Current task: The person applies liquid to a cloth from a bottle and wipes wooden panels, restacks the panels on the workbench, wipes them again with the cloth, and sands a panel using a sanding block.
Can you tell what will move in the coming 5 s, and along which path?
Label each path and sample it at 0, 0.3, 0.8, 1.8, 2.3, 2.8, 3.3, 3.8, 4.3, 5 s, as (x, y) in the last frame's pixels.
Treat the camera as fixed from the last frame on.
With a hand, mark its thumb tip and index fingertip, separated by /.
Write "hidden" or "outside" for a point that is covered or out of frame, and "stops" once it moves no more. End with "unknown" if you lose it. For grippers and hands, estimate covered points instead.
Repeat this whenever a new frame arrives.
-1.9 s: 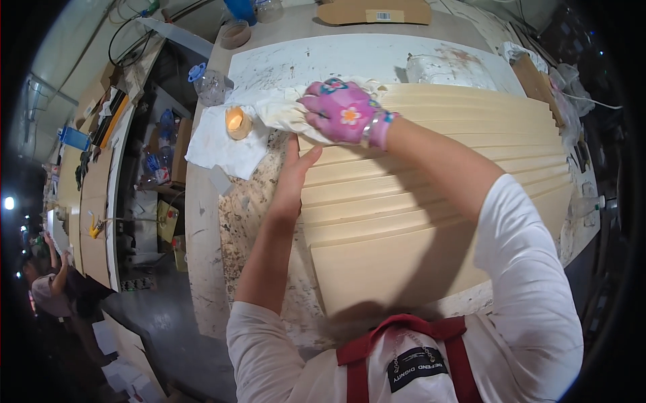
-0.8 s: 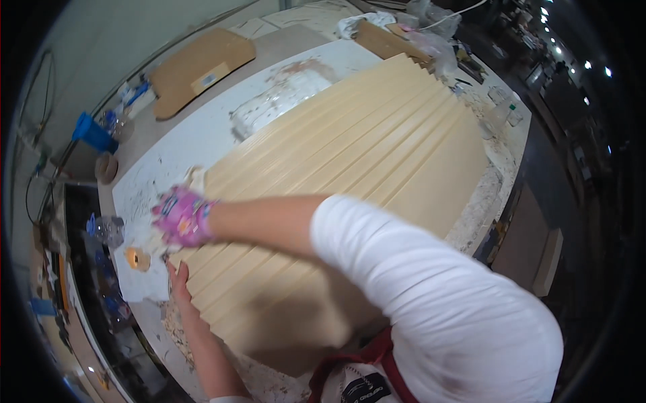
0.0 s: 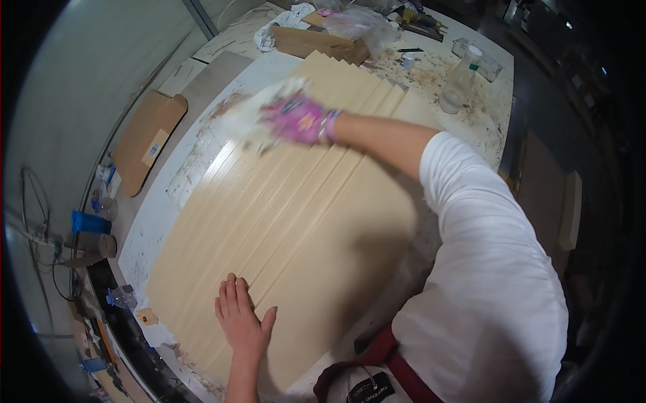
white wiping cloth: (252, 116) (252, 150) (329, 54) (334, 47) (295, 64) (218, 173) (340, 177) (225, 281) (387, 72) (336, 66)
left hand: (273, 309)/(238, 282) (265, 308)/(238, 288) (261, 310)/(236, 289) (267, 308)/(241, 289) (272, 304)/(245, 284) (268, 300)/(246, 282) (328, 247)/(280, 222) (244, 303)/(227, 287) (372, 97)/(374, 78) (333, 84)/(323, 76)
right hand: (276, 142)/(264, 130) (285, 166)/(268, 148) (342, 68)/(338, 59) (339, 62)/(335, 55) (300, 81)/(295, 74) (243, 186)/(234, 179) (388, 155)/(361, 163) (418, 129)/(425, 93) (405, 137)/(409, 104) (406, 138)/(408, 106)

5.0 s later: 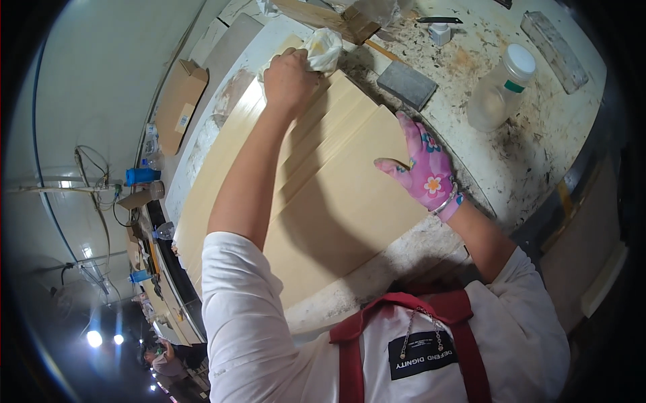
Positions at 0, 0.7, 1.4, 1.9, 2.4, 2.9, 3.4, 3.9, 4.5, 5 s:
white wiping cloth: (318, 50) (200, 104) (301, 79) (251, 88) (247, 104) (257, 102) (404, 252) (488, 244) (474, 237) (467, 46)
clear plastic bottle with white cap and green label: (500, 91) (500, 91) (500, 91) (500, 91) (500, 91) (500, 91) (500, 91) (500, 91) (500, 91) (488, 101)
left hand: (312, 76)/(301, 66) (209, 115)/(205, 107) (298, 95)/(296, 84) (240, 119)/(238, 105) (252, 122)/(246, 113) (243, 117)/(242, 100) (376, 231)/(378, 212) (439, 221)/(430, 174) (466, 192)/(473, 184) (492, 122)/(462, 83)
right hand: (379, 165)/(402, 115) (381, 164)/(402, 115) (388, 163)/(409, 116) (391, 159)/(413, 112) (390, 166)/(410, 116) (395, 158)/(414, 114) (442, 243)/(429, 224) (532, 222)/(520, 207) (497, 219)/(478, 210) (514, 80)/(497, 29)

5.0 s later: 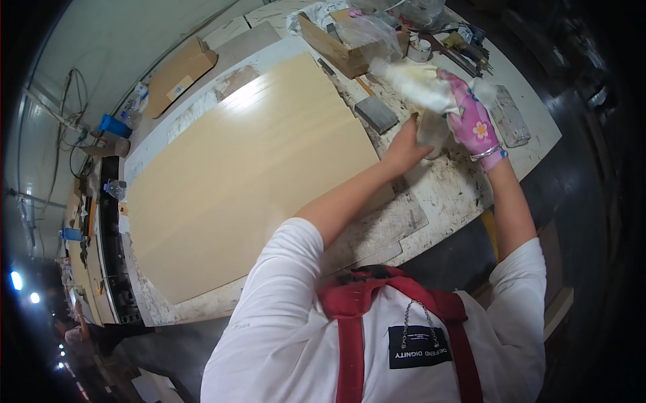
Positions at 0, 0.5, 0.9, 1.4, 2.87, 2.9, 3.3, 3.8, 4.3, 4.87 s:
white wiping cloth: (424, 87) (509, 138) (470, 203) (432, 206) (424, 215) (423, 214) (447, 198) (453, 196) (360, 55) (302, 80)
clear plastic bottle with white cap and green label: (432, 131) (468, 149) (431, 178) (411, 182) (392, 185) (393, 183) (438, 167) (435, 118) (438, 103) (438, 103)
left hand: (433, 149)/(416, 120) (451, 166)/(456, 129) (407, 181)/(437, 160) (386, 169)/(412, 158) (366, 171)/(380, 165) (366, 170)/(380, 164) (411, 166)/(429, 145) (433, 140)/(423, 109) (195, 154)/(185, 139) (196, 160)/(187, 148)
right hand: (452, 112)/(447, 79) (516, 157)/(509, 144) (498, 203)/(481, 188) (462, 193)/(443, 180) (452, 197)/(437, 184) (453, 195)/(437, 183) (488, 194)/(475, 171) (491, 187)/(474, 178) (363, 80)/(356, 67) (309, 86)/(301, 78)

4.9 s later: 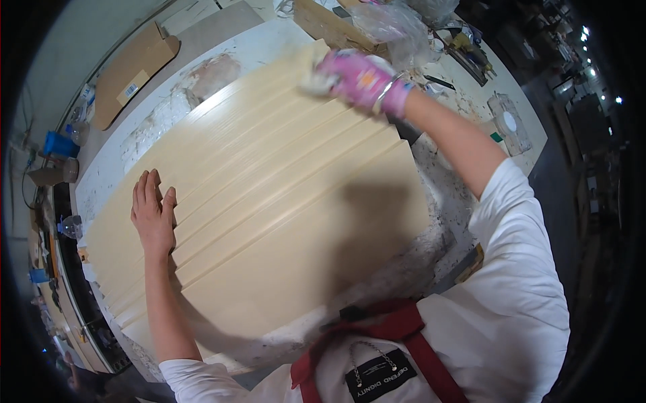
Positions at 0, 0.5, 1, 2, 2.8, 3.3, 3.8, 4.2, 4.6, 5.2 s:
white wiping cloth: (321, 76) (313, 73) (332, 55) (367, 48) (209, 94) (288, 38) (225, 86) (305, 54) (314, 49) (316, 47)
right hand: (329, 86)/(319, 74) (322, 102)/(313, 87) (333, 59)/(334, 55) (365, 50)/(365, 36) (225, 105)/(219, 95) (291, 45)/(284, 30) (247, 102)/(232, 99) (320, 66)/(315, 57) (328, 55)/(327, 48) (323, 60)/(322, 56)

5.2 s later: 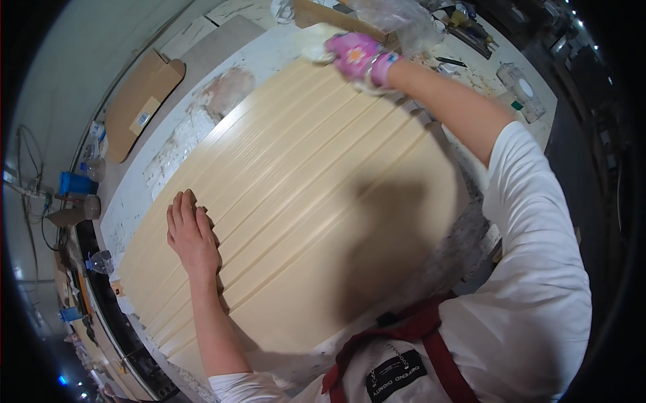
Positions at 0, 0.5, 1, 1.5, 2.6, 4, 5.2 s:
white wiping cloth: (325, 47) (318, 54) (219, 130) (222, 131) (313, 47) (419, 81) (303, 169)
right hand: (334, 59)/(333, 56) (326, 77)/(320, 70) (216, 156)/(215, 153) (199, 159)/(201, 157) (297, 66)/(284, 54) (396, 85)/(395, 74) (288, 201)/(287, 175)

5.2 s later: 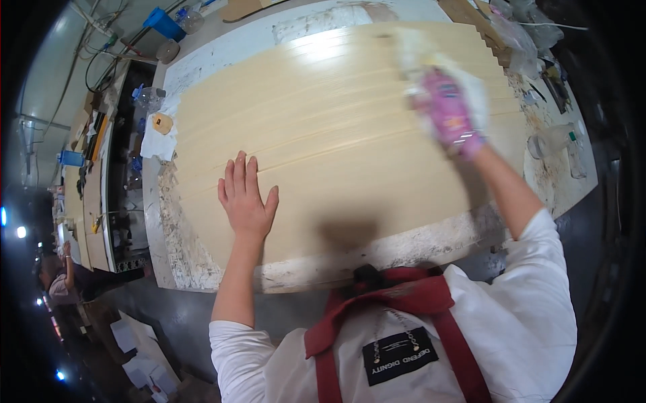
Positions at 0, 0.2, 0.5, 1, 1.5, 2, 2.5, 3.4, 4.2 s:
white wiping cloth: (436, 81) (257, 116) (417, 90) (192, 169) (299, 95) (372, 71) (198, 114) (239, 79) (373, 36)
left hand: (272, 187)/(249, 158) (262, 191)/(229, 163) (214, 212)/(184, 196) (219, 212)/(196, 194) (223, 215)/(206, 194) (190, 178)/(178, 162) (192, 147)/(192, 134) (191, 131)/(195, 122) (188, 130)/(194, 122)
right hand: (413, 96)/(419, 79) (260, 141)/(253, 117) (410, 114)/(418, 86) (196, 195)/(185, 183) (305, 140)/(296, 115) (367, 99)/(363, 73) (203, 146)/(196, 131) (239, 103)/(235, 87) (366, 48)/(365, 36)

